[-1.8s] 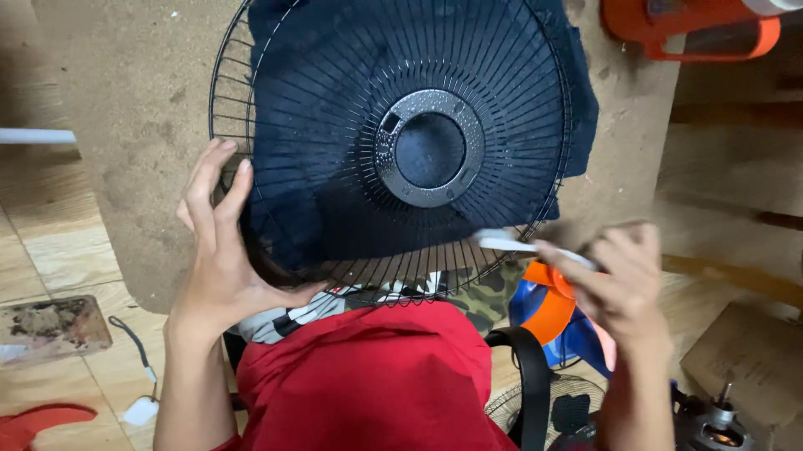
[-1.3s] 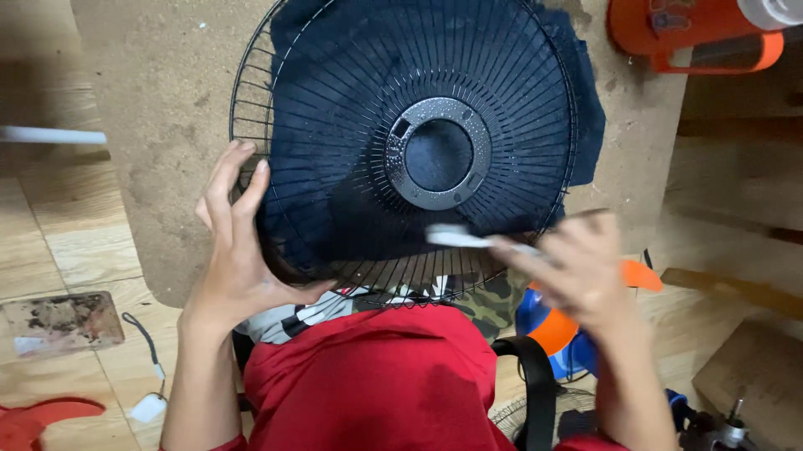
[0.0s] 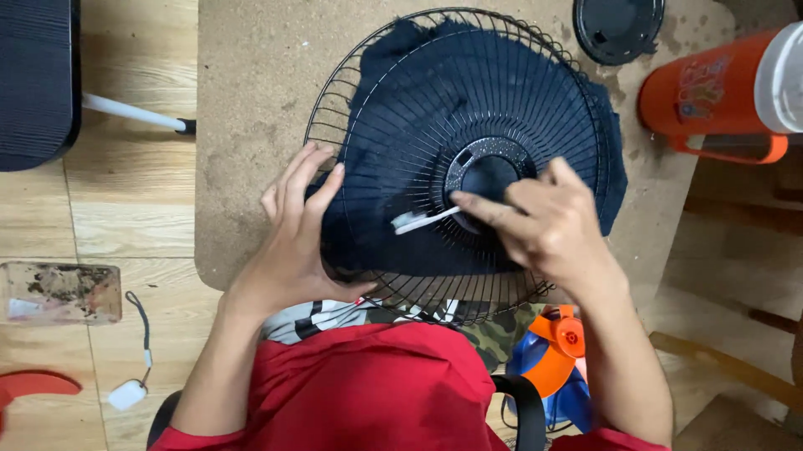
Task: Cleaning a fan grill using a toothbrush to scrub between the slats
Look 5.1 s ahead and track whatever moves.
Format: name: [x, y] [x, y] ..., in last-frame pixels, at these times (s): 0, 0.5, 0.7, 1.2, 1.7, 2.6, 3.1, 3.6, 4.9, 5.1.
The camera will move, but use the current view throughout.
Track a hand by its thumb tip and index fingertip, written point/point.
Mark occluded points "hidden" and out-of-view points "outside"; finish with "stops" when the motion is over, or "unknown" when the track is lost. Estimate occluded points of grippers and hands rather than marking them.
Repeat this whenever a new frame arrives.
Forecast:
white toothbrush: [442, 215] [481, 206] [467, 216] [466, 214] [474, 198] [555, 150] [509, 173] [487, 189] [479, 207] [459, 223]
right hand: [509, 192]/[461, 187] [518, 208]/[507, 187] [528, 221]/[514, 234] [508, 220]/[502, 195] [524, 198]/[509, 177] [557, 144]/[604, 168] [531, 178]/[532, 173] [541, 209]/[525, 175] [517, 230]/[503, 203] [518, 234]/[504, 204]

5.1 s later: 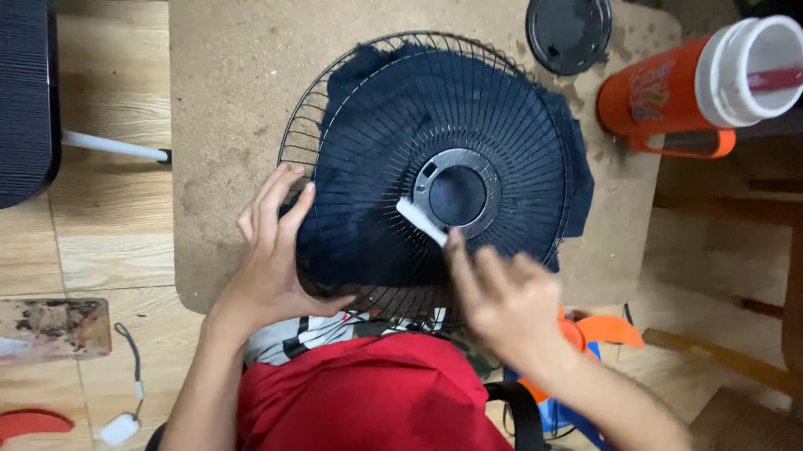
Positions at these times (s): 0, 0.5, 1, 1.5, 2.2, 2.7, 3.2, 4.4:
white toothbrush: [434, 233] [468, 216] [519, 215] [490, 264] [461, 268] [477, 241] [463, 251] [458, 204]
right hand: [490, 240]/[475, 212] [506, 255]/[478, 224] [528, 258]/[519, 236] [542, 278]/[525, 253] [511, 290]/[487, 265] [499, 269]/[491, 244] [498, 282]/[479, 260] [479, 234]/[467, 210]

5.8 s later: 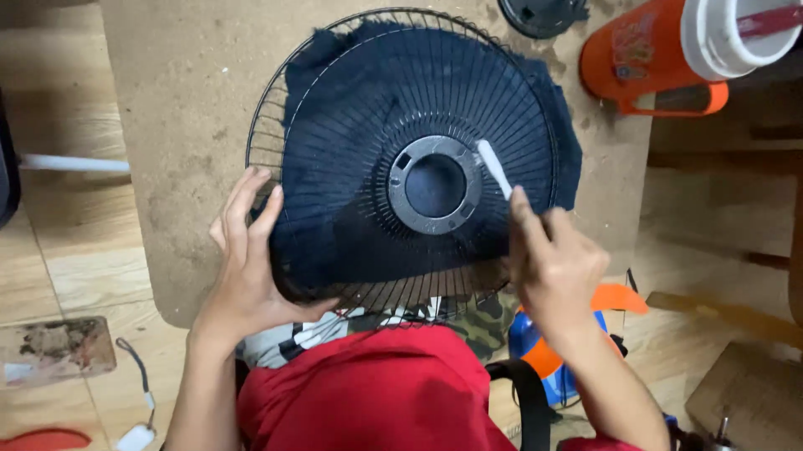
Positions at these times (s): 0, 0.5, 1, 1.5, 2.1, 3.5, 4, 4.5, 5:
white toothbrush: [503, 183] [484, 235] [504, 228] [456, 263] [456, 251] [446, 178] [463, 167] [403, 231] [434, 259]
right hand: [518, 222]/[511, 199] [510, 258]/[502, 237] [513, 256]/[507, 245] [499, 278]/[490, 255] [516, 260]/[501, 237] [472, 208]/[460, 187] [471, 212]/[461, 185] [454, 241]/[439, 215] [472, 282]/[453, 257]

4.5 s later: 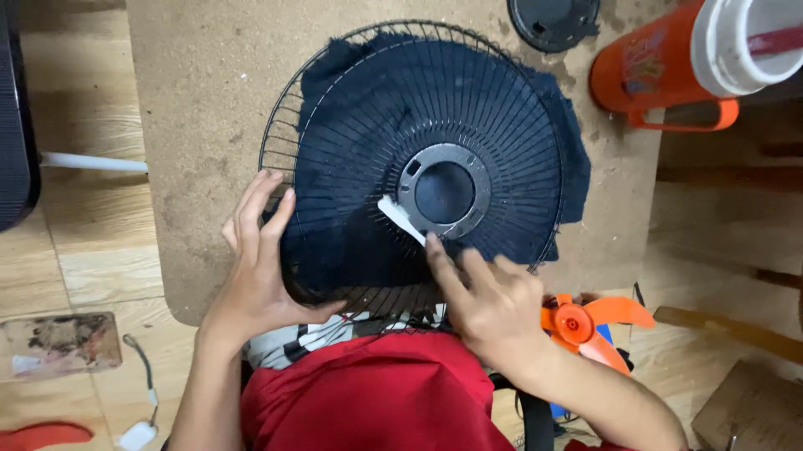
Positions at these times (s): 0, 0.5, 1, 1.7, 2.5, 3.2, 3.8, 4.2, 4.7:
white toothbrush: [414, 232] [444, 261] [419, 220] [429, 246] [455, 251] [419, 226] [428, 236] [464, 190] [436, 204]
right hand: [465, 243]/[450, 216] [483, 284]/[464, 258] [460, 248]/[437, 225] [465, 266]/[448, 243] [484, 274]/[473, 253] [461, 249]/[436, 227] [465, 257]/[447, 236] [490, 217]/[482, 191] [476, 215]/[466, 191]

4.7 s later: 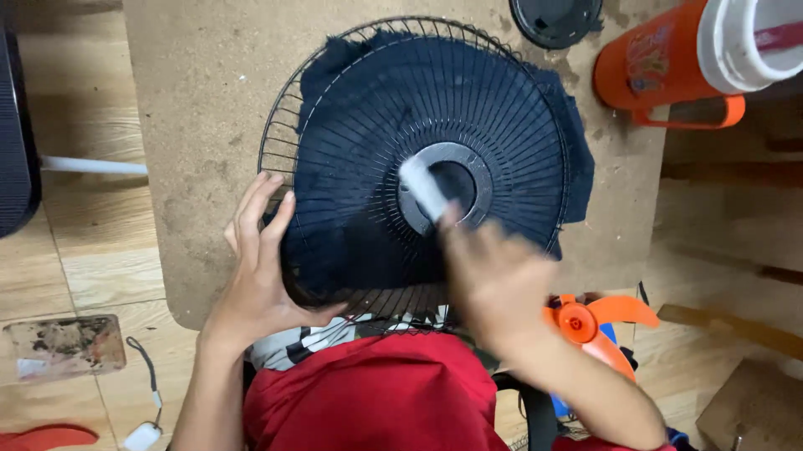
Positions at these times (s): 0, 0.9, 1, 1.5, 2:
white toothbrush: [435, 204] [463, 185] [482, 173] [487, 234] [497, 248]
right hand: [476, 215]/[466, 191] [480, 221]/[470, 199] [497, 204]/[489, 184] [513, 254]/[508, 235] [519, 284]/[506, 259]

